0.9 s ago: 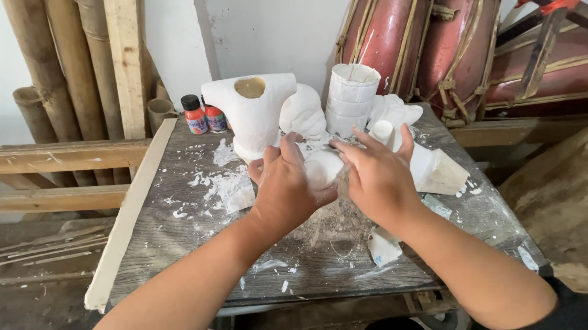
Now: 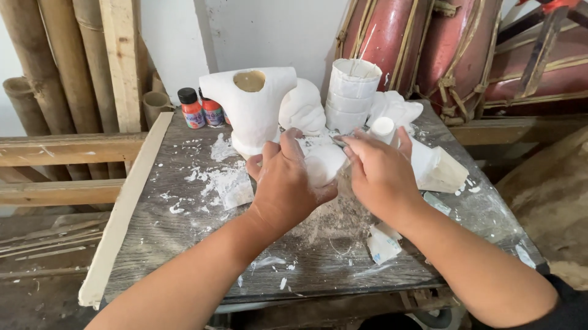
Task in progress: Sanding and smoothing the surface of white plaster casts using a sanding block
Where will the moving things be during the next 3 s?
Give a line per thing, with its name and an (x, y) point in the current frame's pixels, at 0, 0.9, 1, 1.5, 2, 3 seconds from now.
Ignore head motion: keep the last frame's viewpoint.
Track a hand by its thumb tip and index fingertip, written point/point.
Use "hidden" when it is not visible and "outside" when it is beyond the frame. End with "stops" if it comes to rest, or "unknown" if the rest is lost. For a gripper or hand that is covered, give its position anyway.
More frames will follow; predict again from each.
small grey sanding pad: (341, 142) (332, 150) (319, 160) (332, 147) (335, 142) (322, 159)
right hand: (353, 152)/(343, 143) (344, 157)/(329, 149) (334, 171)/(316, 166) (345, 160)/(326, 149) (354, 156)/(335, 139) (336, 178)/(314, 164)

